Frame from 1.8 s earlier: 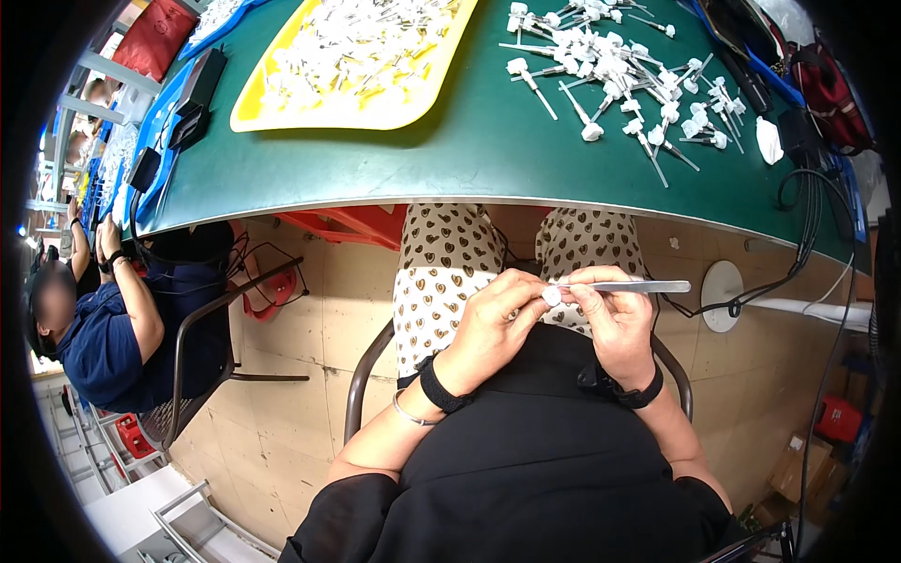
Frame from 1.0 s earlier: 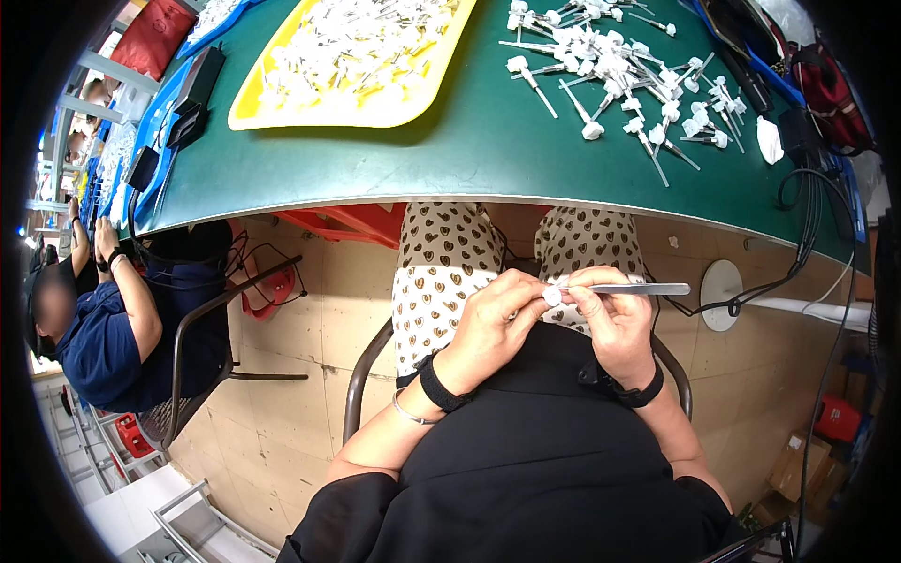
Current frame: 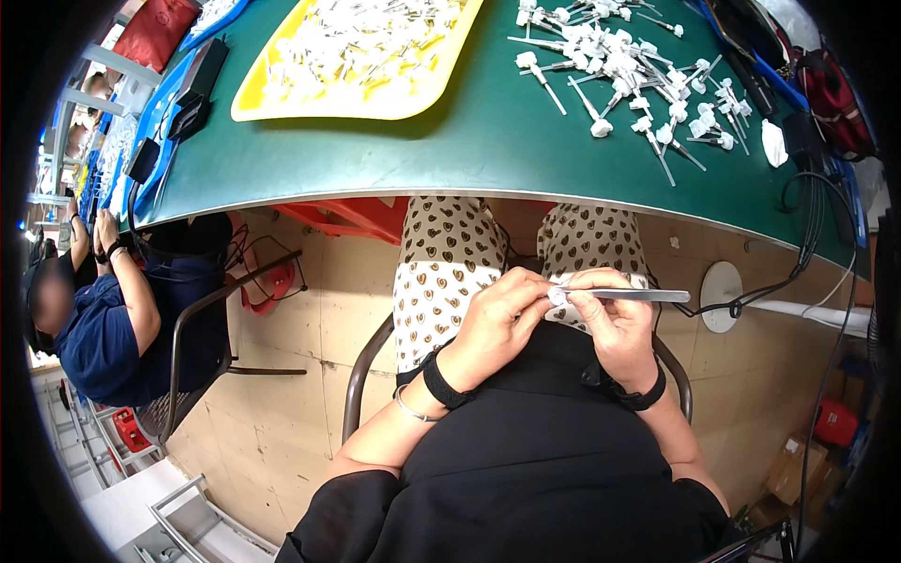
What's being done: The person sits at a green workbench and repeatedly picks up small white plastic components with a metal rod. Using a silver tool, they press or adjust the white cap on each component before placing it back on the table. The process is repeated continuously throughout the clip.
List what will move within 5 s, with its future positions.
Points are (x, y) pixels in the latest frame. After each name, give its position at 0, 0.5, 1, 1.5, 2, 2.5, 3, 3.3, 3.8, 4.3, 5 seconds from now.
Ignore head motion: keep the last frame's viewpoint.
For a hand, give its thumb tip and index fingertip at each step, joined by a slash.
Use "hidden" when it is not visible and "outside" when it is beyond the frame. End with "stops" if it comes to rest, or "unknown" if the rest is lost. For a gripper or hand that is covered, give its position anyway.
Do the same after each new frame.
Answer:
silver metal tweezers: (628, 294) (627, 294) (633, 293) (620, 310) (629, 303) (627, 299) (627, 296) (629, 296) (617, 311) (635, 289) (654, 282)
left hand: (550, 304)/(553, 292) (548, 305)/(553, 291) (552, 305)/(555, 292) (552, 306)/(557, 292) (553, 305)/(555, 291) (552, 305)/(555, 292) (553, 304)/(554, 292) (552, 307)/(556, 293) (551, 307)/(556, 293) (549, 297)/(556, 289) (507, 79)/(538, 49)
right hand: (572, 294)/(570, 288) (572, 293)/(569, 288) (579, 292)/(576, 286) (573, 295)/(568, 292) (575, 297)/(571, 289) (573, 294)/(568, 287) (574, 294)/(569, 288) (574, 295)/(571, 291) (566, 302)/(566, 298) (587, 293)/(583, 279) (604, 277)/(602, 268)

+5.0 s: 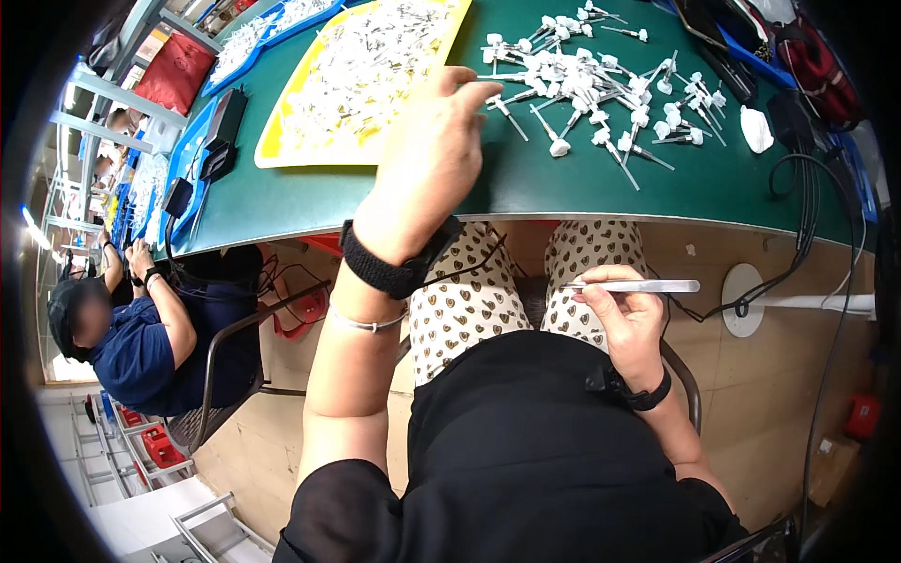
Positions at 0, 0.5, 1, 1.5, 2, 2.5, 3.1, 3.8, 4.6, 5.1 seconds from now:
silver metal tweezers: (635, 286) (633, 286) (631, 287) (634, 292) (629, 298) (612, 309) (612, 304) (614, 301) stops
white plastic component with rod: (504, 110) (485, 108) (489, 114) (551, 297) (542, 301) (542, 300) (547, 308) stops
left hand: (476, 116)/(499, 84) (487, 134)/(470, 125) (466, 133)/(460, 126) (542, 312)/(547, 296) (543, 312)/(551, 296) (541, 309)/(547, 296) (544, 316)/(550, 305) stops
right hand: (585, 285)/(584, 277) (579, 289)/(580, 279) (580, 292)/(580, 283) (587, 297)/(584, 285) (580, 298)/(578, 286) (560, 311)/(560, 295) (557, 307)/(555, 300) stops

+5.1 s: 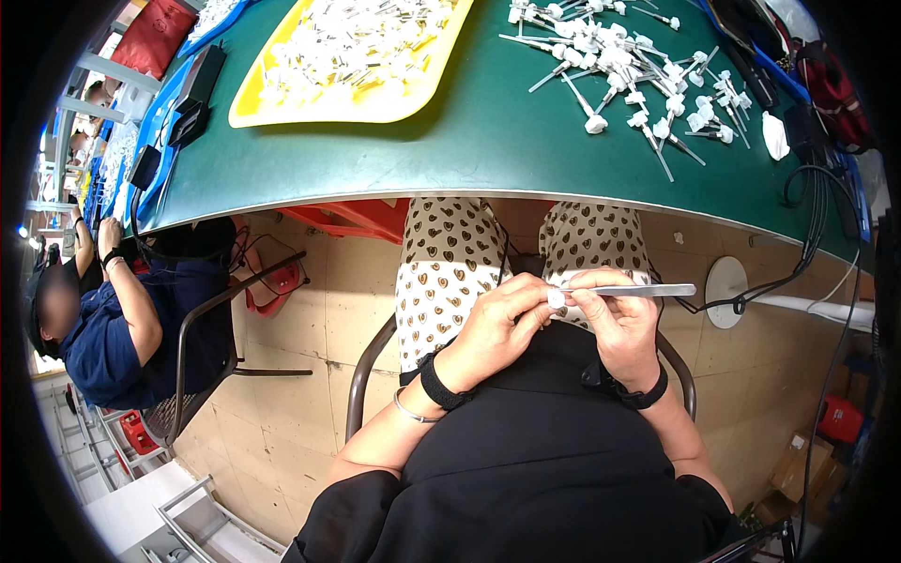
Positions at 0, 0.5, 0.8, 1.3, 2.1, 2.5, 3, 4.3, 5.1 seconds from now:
silver metal tweezers: (632, 290) (625, 307) (611, 322) (629, 302) (628, 295) (623, 303) (625, 300) (624, 299) (644, 286)
white plastic component with rod: (555, 298) (554, 300) (551, 302) (550, 295) (552, 297) (553, 299) (553, 298) (553, 300) (409, 104)
left hand: (554, 305)/(559, 297) (550, 307)/(556, 296) (548, 308)/(554, 295) (549, 301)/(553, 291) (547, 307)/(554, 294) (553, 304)/(558, 291) (547, 305)/(555, 291) (552, 303)/(557, 291) (428, 114)/(420, 95)
right hand: (575, 293)/(570, 287) (568, 300)/(569, 294) (563, 303)/(562, 295) (571, 297)/(570, 285) (573, 294)/(569, 287) (572, 295)/(569, 294) (567, 299)/(566, 288) (569, 296)/(566, 292) (589, 287)/(589, 276)

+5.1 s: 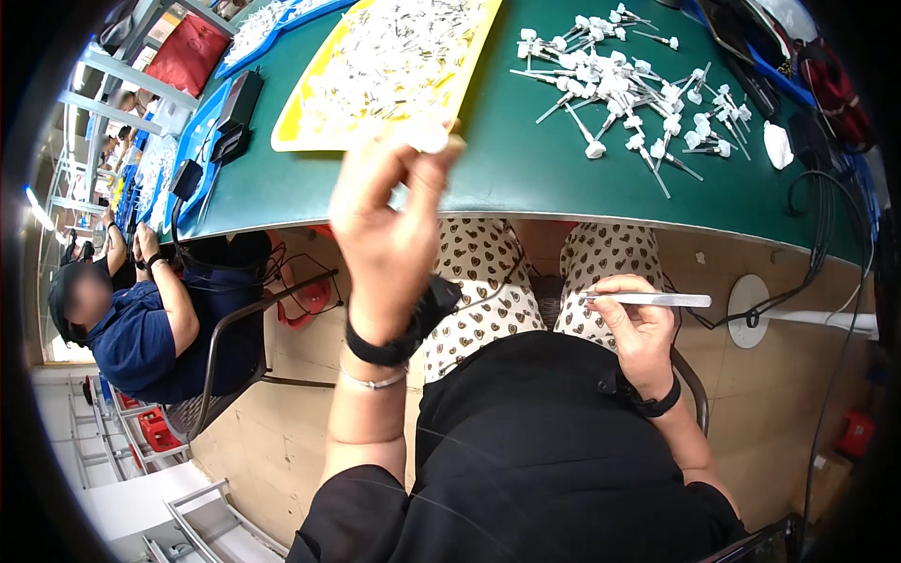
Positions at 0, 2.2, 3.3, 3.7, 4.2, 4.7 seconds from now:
silver metal tweezers: (648, 298) (632, 300) (635, 299) (632, 306) stops
white plastic component with rod: (588, 138) (563, 307) (564, 311) stops
left hand: (443, 148)/(435, 131) (565, 317)/(572, 306) (566, 322)/(572, 311) stops
right hand: (595, 301)/(595, 291) (579, 303)/(577, 294) (582, 303)/(577, 301) (579, 309)/(578, 304) stops

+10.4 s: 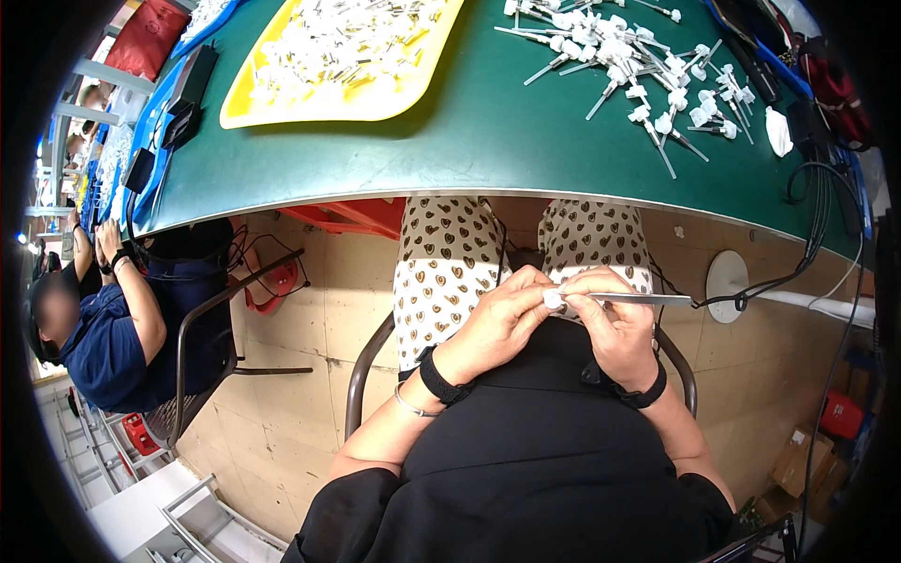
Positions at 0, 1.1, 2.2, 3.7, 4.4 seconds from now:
silver metal tweezers: (628, 297) (620, 301) hidden (656, 269) (657, 284)
white plastic component with rod: (673, 132) (673, 132) (673, 132) (631, 96) (548, 264)
left hand: (554, 308)/(564, 293) (554, 313)/(564, 299) (534, 295)/(549, 273) (633, 142)/(621, 125) (551, 280)/(553, 263)

